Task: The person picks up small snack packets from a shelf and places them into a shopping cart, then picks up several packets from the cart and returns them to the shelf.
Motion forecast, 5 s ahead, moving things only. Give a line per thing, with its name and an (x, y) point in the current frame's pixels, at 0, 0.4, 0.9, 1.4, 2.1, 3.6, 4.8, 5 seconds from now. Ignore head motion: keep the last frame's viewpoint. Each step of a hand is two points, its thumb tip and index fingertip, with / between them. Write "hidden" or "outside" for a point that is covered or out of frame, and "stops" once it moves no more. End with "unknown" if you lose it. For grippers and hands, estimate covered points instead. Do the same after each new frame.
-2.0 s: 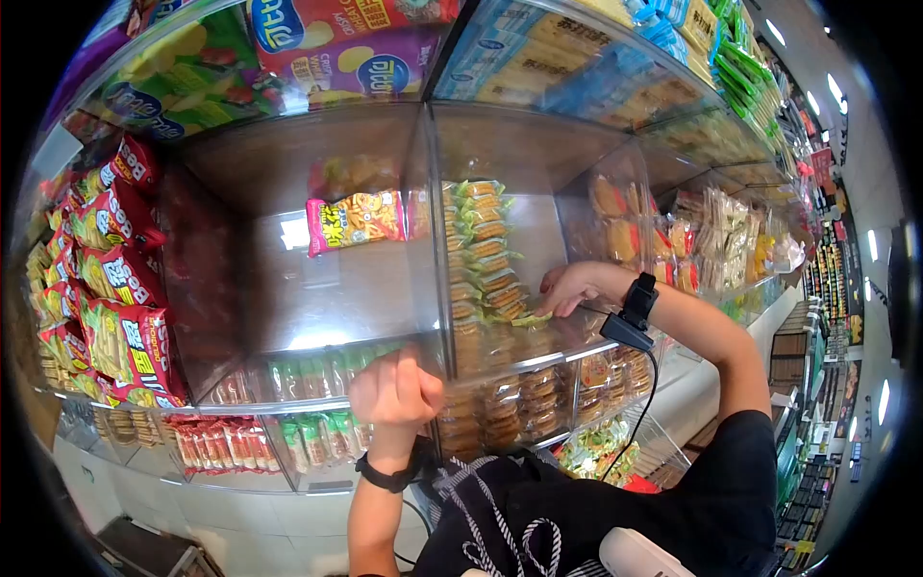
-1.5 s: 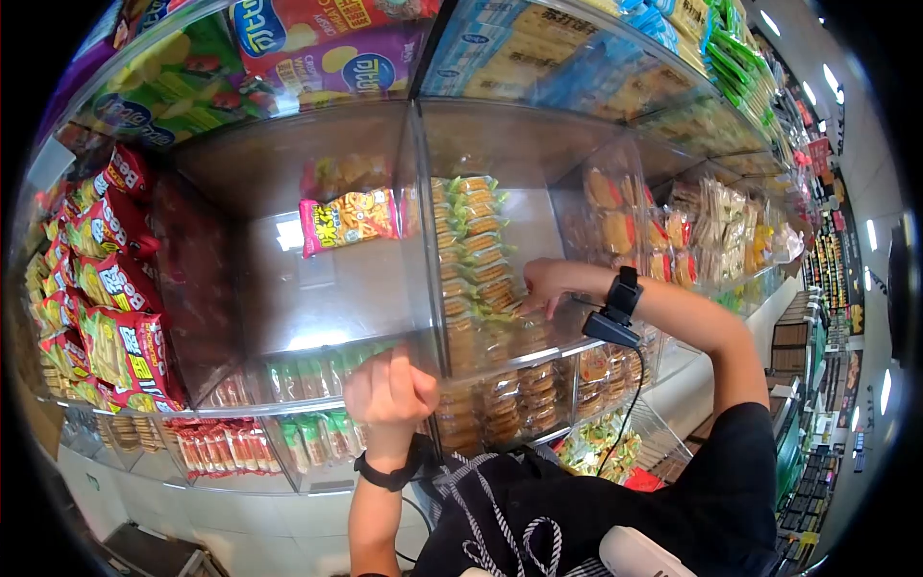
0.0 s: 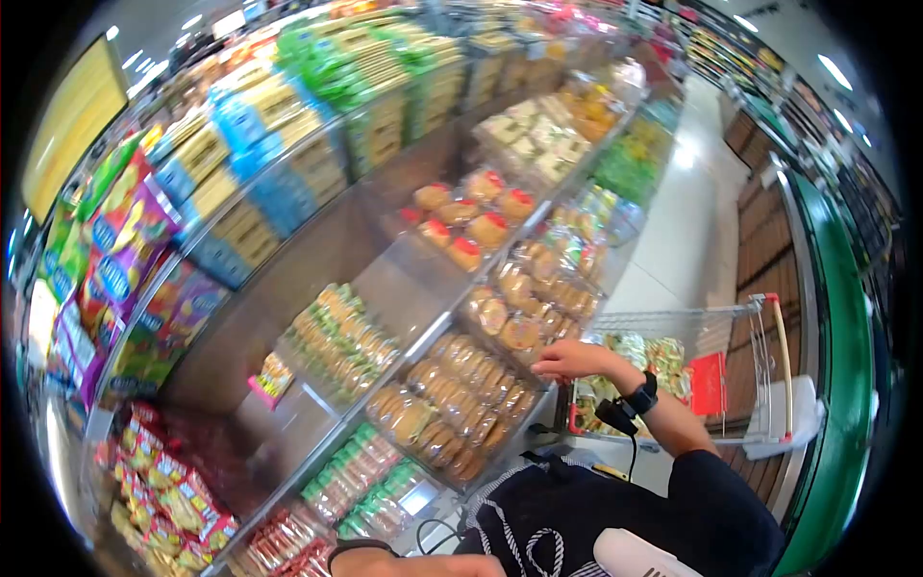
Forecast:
bunch of green-and-yellow wrapped cake packets: hidden hidden hidden hidden hidden (632, 395) (649, 398) (652, 399)
left hand: outside (776, 516)/(744, 556) (856, 350)/(832, 375) (861, 332)/(851, 352) (857, 370)/(838, 375) (586, 467)/(588, 466) unknown
right hand: (533, 368)/(548, 375) (656, 389)/(653, 400) (694, 373)/(691, 384) (712, 377)/(708, 385) (701, 392)/(697, 400) (623, 408)/(634, 387) unknown

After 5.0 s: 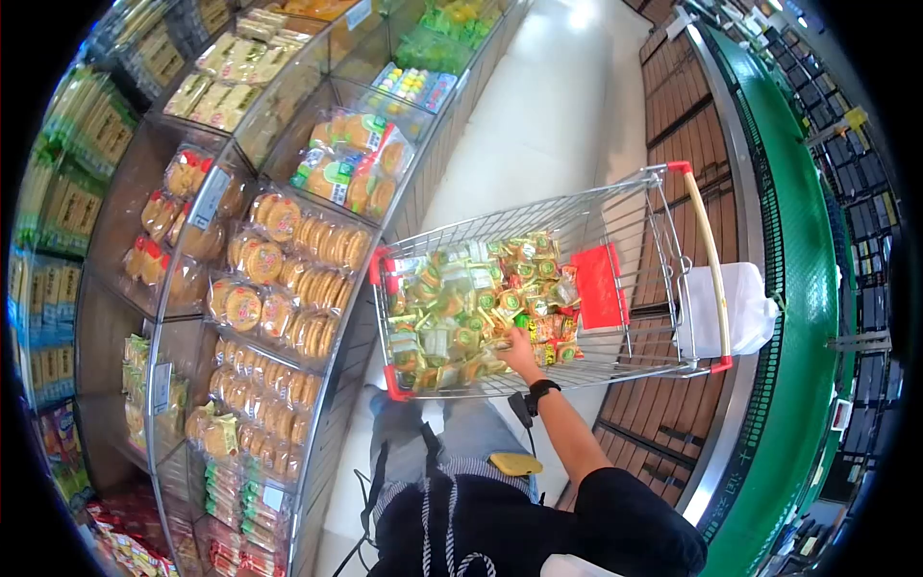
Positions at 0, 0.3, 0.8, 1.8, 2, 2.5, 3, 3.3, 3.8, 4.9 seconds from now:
bunch of green-and-yellow wrapped cake packets: (503, 333) (512, 335) (506, 338) (285, 401) (288, 411) (274, 434) (297, 433) (292, 432) (296, 427) (295, 408)
right hand: (496, 354)/(506, 333) (501, 350)/(512, 331) (491, 340)/(503, 317) (299, 407)/(293, 370) (305, 402)/(293, 369) (297, 442)/(295, 407) (299, 438)/(303, 408) (299, 428)/(311, 408) (323, 448)/(320, 407) (328, 432)/(317, 386)

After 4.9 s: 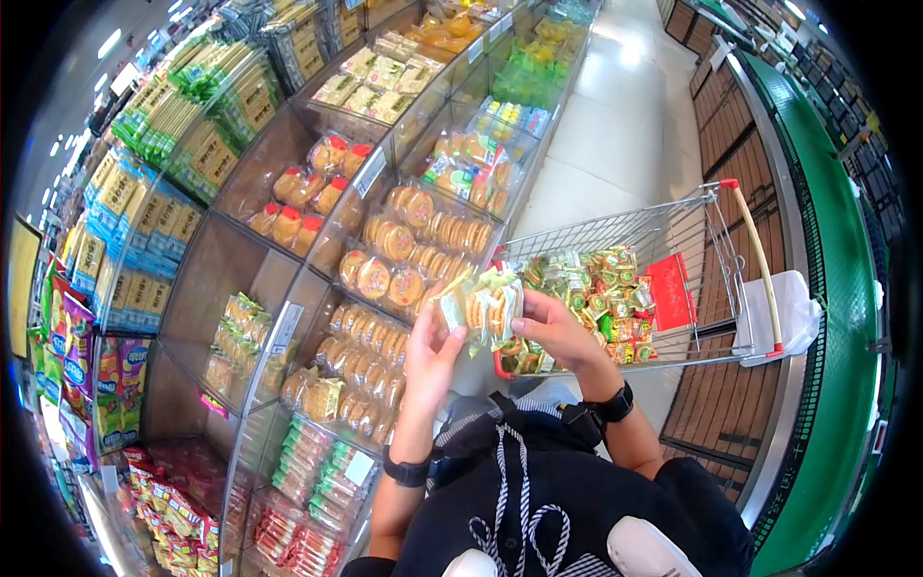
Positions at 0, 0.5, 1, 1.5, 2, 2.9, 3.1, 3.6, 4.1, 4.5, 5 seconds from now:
bunch of green-and-yellow wrapped cake packets: (483, 307) (477, 315) (488, 320) (474, 319) (471, 317) (464, 322) (463, 315) (459, 311) (466, 309) (426, 325) (348, 359)
left hand: (467, 333)/(443, 288) (496, 346)/(444, 290) (468, 364)/(436, 310) (457, 343)/(441, 312) (466, 346)/(431, 314) (446, 336)/(424, 318) (451, 336)/(421, 314) (458, 337)/(429, 310) (467, 343)/(434, 306) (454, 345)/(400, 310) (370, 374)/(337, 344)
right hand: (512, 324)/(499, 295) (510, 328)/(496, 319) (508, 315)/(486, 297) (515, 305)/(493, 294) (504, 320)/(500, 306) (515, 329)/(505, 293) (501, 317)/(504, 276) (483, 318)/(475, 305) (495, 312)/(503, 278) (450, 348)/(455, 313) (367, 385)/(348, 333)

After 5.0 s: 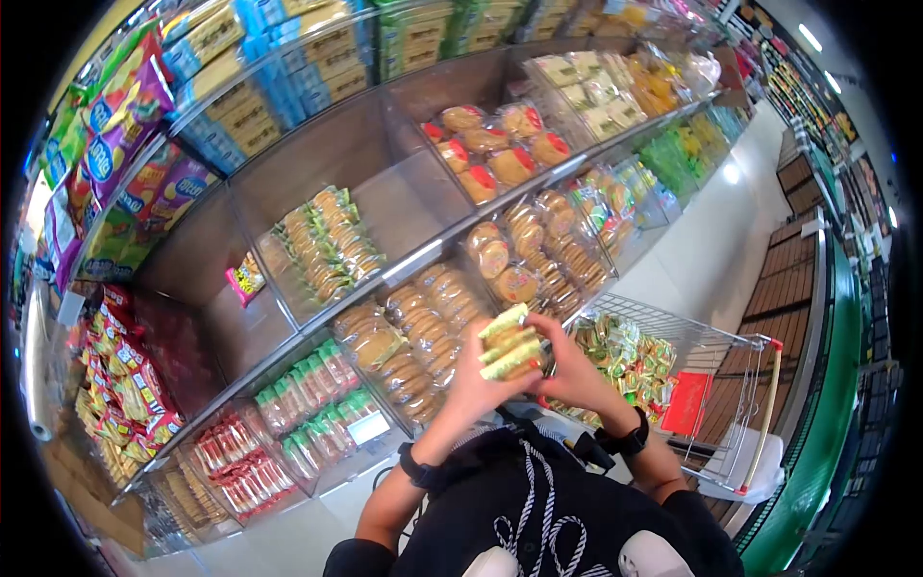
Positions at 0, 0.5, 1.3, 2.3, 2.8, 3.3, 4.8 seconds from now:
bunch of green-and-yellow wrapped cake packets: (512, 345) (344, 280) (348, 194) (364, 189) stops
left hand: (537, 372)/(502, 323) (382, 346)/(314, 286) (275, 319)/(269, 303) (285, 321)/(273, 307) (277, 321)/(265, 316) (299, 323)/(274, 335) (543, 430)/(541, 422)
right hand: (521, 380)/(528, 321) (379, 298)/(344, 236) (370, 204)/(350, 172) (373, 180)/(379, 169) (601, 415)/(595, 419) (614, 454)/(613, 457) (619, 342)/(629, 320)

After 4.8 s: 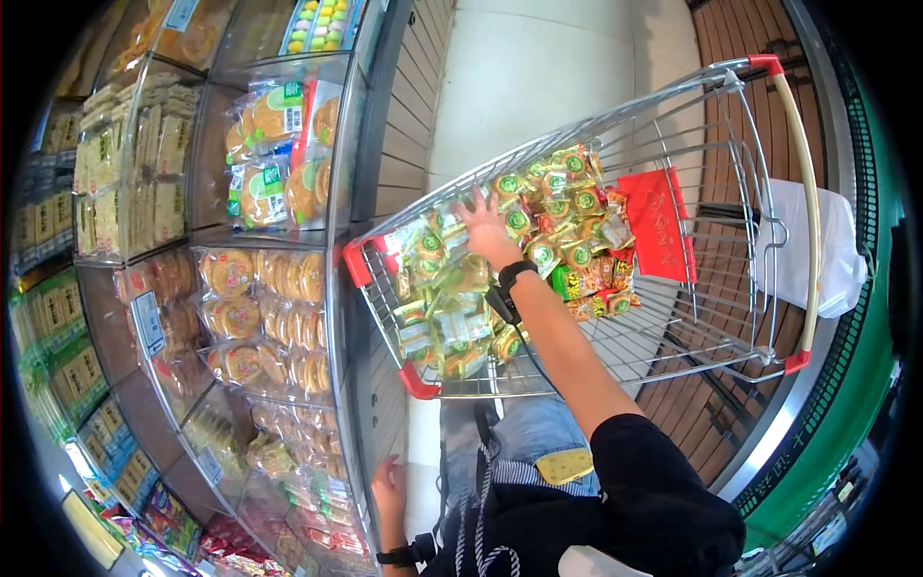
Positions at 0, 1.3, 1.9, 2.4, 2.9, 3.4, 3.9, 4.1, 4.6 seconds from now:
bunch of green-and-yellow wrapped cake packets: (476, 226) (423, 456) (350, 536) (324, 542) (332, 545) (329, 555) (336, 544) (340, 531) (341, 526)
left hand: (398, 470)/(396, 459) (391, 474)/(377, 437) (319, 549)/(294, 552) (343, 558)/(322, 569) (342, 552)/(307, 543) (358, 567)/(319, 571) (353, 564)/(319, 574) (365, 567)/(329, 559) (357, 556)/(313, 530)
right hand: (467, 243)/(452, 206) (426, 482)/(422, 438) (387, 516)/(369, 499) (342, 537)/(326, 514) (346, 553)/(327, 526) (343, 556)/(324, 530) (351, 528)/(326, 510) (356, 513)/(340, 496) (354, 517)/(334, 500)

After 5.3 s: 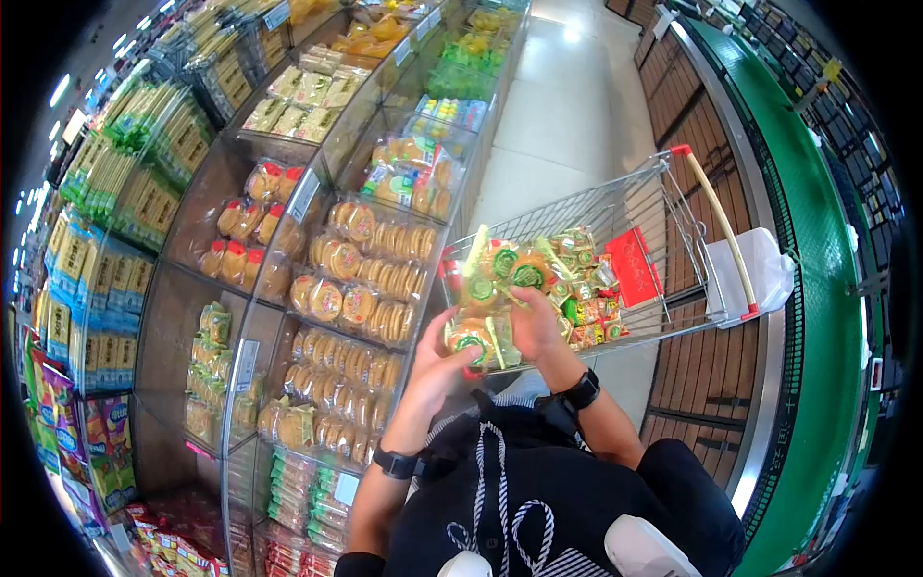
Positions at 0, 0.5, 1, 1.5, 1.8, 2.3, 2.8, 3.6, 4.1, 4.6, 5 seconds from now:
bunch of green-and-yellow wrapped cake packets: (496, 296) (487, 290) (475, 288) (475, 296) (472, 318) (467, 318) (463, 306) (454, 325) (462, 351) (457, 343) (459, 342)
left hand: (477, 351)/(456, 310) (445, 311)/(418, 291) (467, 320)/(418, 296) (435, 324)/(404, 292) (451, 342)/(429, 295) (454, 339)/(427, 297) (432, 328)/(420, 296) (435, 348)/(414, 304) (451, 351)/(428, 321) (454, 347)/(437, 323) (443, 335)/(435, 326)
right hand: (514, 288)/(487, 281) (513, 300)/(485, 288) (491, 303)/(474, 294) (509, 320)/(499, 309) (496, 343)/(479, 328) (479, 346)/(466, 329) (489, 331)/(482, 301) (481, 341)/(467, 319) (501, 365)/(489, 341) (467, 332)/(462, 302) (467, 325)/(461, 302)

